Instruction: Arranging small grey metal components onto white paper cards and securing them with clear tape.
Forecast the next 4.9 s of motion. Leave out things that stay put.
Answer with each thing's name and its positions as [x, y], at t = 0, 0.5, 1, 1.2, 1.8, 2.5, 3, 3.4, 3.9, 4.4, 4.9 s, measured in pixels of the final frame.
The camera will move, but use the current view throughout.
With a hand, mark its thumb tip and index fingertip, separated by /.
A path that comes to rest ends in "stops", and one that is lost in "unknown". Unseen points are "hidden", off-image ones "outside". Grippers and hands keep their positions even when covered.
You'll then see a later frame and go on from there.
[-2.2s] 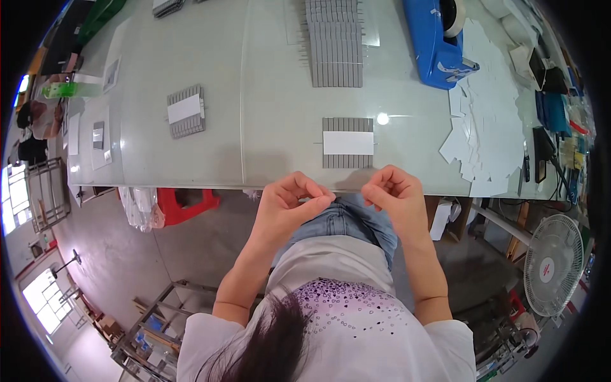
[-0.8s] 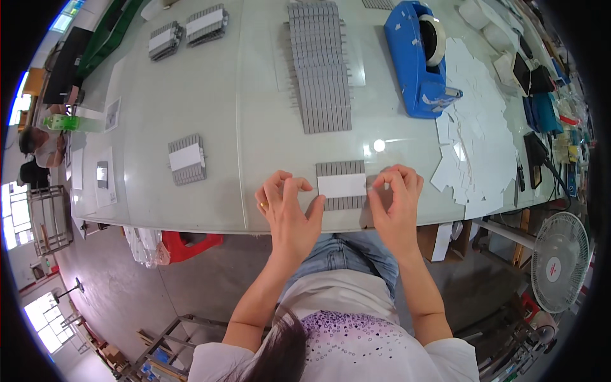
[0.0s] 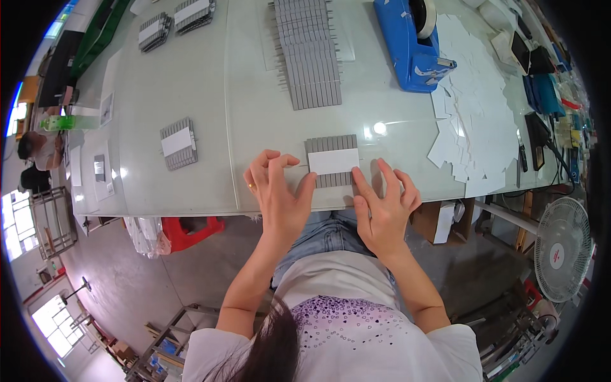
grey metal strip set with white card: [333, 160] [341, 195] [179, 139] [176, 145] stops
white paper card: hidden hidden hidden hidden hidden hidden hidden [369, 224] [378, 216] [368, 177] [333, 162]
left hand: [308, 179]/[295, 164] [331, 213]/[329, 187] [175, 153]/[175, 132] [177, 160]/[175, 135] [301, 220]/[298, 195] [298, 205]/[292, 179] [360, 207]/[351, 174] [375, 204]/[378, 196] [356, 208]/[360, 197] [307, 186]/[306, 165] [309, 190]/[306, 170]
right hand: [359, 198]/[357, 175] [395, 196]/[392, 171] [379, 179]/[371, 155] [368, 173]/[363, 148] [334, 138]/[325, 112] [386, 192]/[390, 161] [469, 192]/[472, 188] [408, 196]/[410, 188] [412, 182]/[415, 182] [402, 162]/[404, 167] [363, 154]/[365, 155]

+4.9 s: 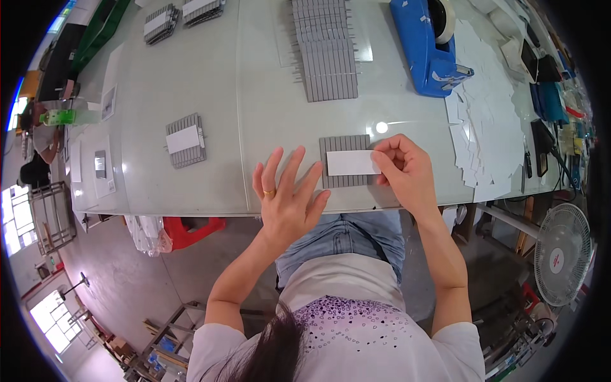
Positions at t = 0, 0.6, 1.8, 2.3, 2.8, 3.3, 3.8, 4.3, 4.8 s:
piece of clear tape: hidden hidden [448, 93] [454, 116] [360, 204] [368, 201] [366, 201] [364, 204] [361, 203]
left hand: [321, 190]/[319, 169] [325, 196]/[318, 168] [439, 75]/[441, 80] [454, 102]/[450, 98] [344, 223]/[341, 216] [358, 206]/[360, 209] [355, 204]/[358, 208] stops
right hand: [377, 155]/[378, 155] [369, 154]/[371, 154] [457, 108]/[456, 107] [455, 130]/[456, 130] [381, 200]/[379, 195] [372, 198]/[375, 197] [374, 198]/[376, 196] [367, 201]/[372, 199] [365, 200]/[369, 197]

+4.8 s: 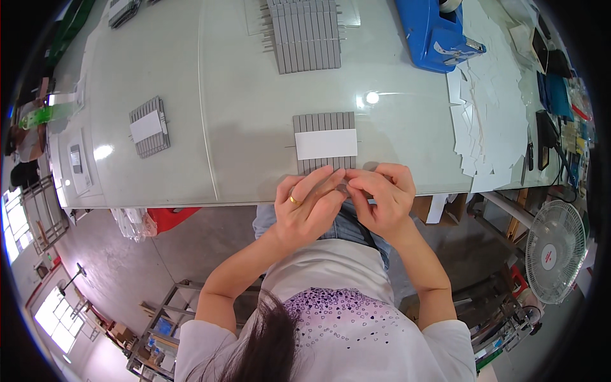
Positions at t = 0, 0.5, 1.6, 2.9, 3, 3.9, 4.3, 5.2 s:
grey metal strip set: [326, 142] [326, 142] [326, 141] [326, 141] [326, 141] [318, 164] [160, 141] [147, 127]
white paper card: [327, 143] [327, 143] [327, 143] [327, 143] [327, 143] [328, 165] [157, 140] [147, 126]
piece of clear tape: [346, 189] [332, 194] [333, 158] hidden hidden hidden hidden hidden
left hand: [335, 190]/[338, 196] [323, 196]/[322, 203] [312, 165]/[302, 169] [299, 158]/[280, 152] [299, 157]/[280, 151] [320, 193]/[316, 161] [168, 161]/[168, 137] [325, 171]/[331, 155]
right hand: [350, 185]/[355, 184] [340, 187]/[342, 187] [352, 163]/[362, 164] [337, 179]/[332, 155] [320, 188]/[315, 160] [384, 187]/[386, 155] [408, 161]/[408, 136] [359, 90]/[343, 63]

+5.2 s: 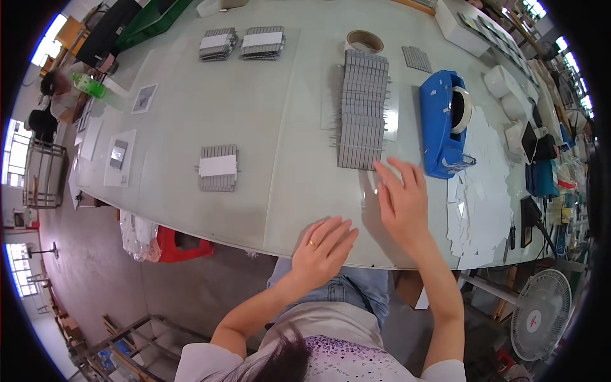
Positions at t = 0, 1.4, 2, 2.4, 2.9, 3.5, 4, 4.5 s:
grey metal strip set: [359, 148] [359, 148] [361, 161] [361, 161] [361, 162] [370, 205] [389, 223] [362, 235]
grey metal strip set: hidden hidden hidden hidden hidden [363, 200] [390, 220] [390, 220]
left hand: [347, 245]/[356, 233] [321, 230]/[321, 225] [328, 156]/[327, 153] [329, 162]/[327, 160] [328, 163]/[327, 161] [333, 209]/[333, 207] [354, 222]/[355, 220] [325, 236]/[326, 233]
right hand: [386, 188]/[380, 166] [371, 153]/[364, 138] [392, 166]/[392, 163] [389, 167]/[390, 163] [389, 167]/[390, 164] [397, 210]/[398, 207] [410, 230]/[414, 227] [389, 240]/[390, 238]

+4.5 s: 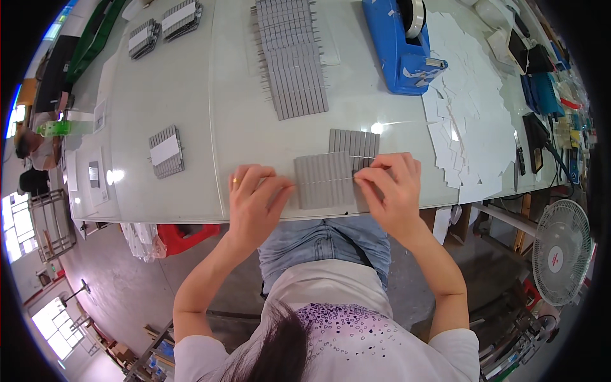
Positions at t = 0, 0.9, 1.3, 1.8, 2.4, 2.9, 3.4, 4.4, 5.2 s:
grey metal strip set: [325, 180] [294, 183] [280, 184] stops
white paper card: hidden hidden [435, 199] [365, 160] [353, 160] stops
left hand: [289, 190]/[288, 186] [326, 186]/[328, 155] [318, 194]/[317, 163] [327, 194]/[325, 166] [330, 198]/[324, 167] [326, 203]/[326, 173] [346, 213]/[350, 189] [339, 211]/[345, 189] [411, 80]/[415, 82]
right hand: [364, 179]/[363, 176] [450, 195]/[463, 180] [429, 215]/[434, 204] [385, 157]/[386, 146] [370, 155]/[374, 147] [381, 188]/[377, 182] [365, 197]/[361, 187] [363, 195]/[357, 186] [432, 102]/[435, 100]

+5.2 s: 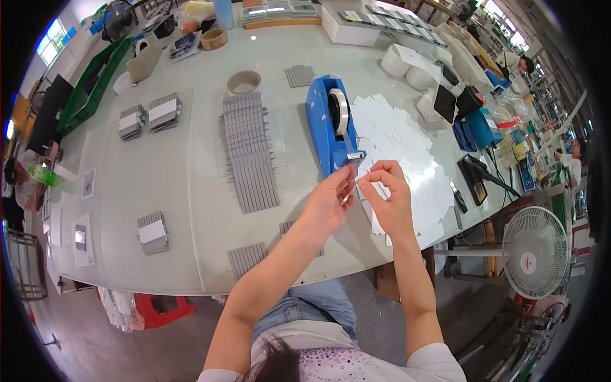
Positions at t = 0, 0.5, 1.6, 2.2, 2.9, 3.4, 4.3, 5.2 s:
piece of clear tape: [357, 175] [355, 182] [307, 291] [316, 266] [317, 273] [317, 275] [309, 250] [305, 249]
left hand: [346, 168]/[350, 169] [349, 167]/[349, 165] [288, 295]/[286, 291] [299, 271]/[294, 271] [310, 279]/[311, 281] [311, 279]/[312, 282] [294, 259]/[288, 262] [286, 256]/[275, 249]
right hand: [362, 184]/[365, 182] [364, 191]/[367, 189] [322, 288]/[324, 285] [332, 265]/[338, 263] [322, 270]/[326, 267] [322, 270]/[326, 268] [325, 250]/[332, 249] [325, 248]/[333, 244]

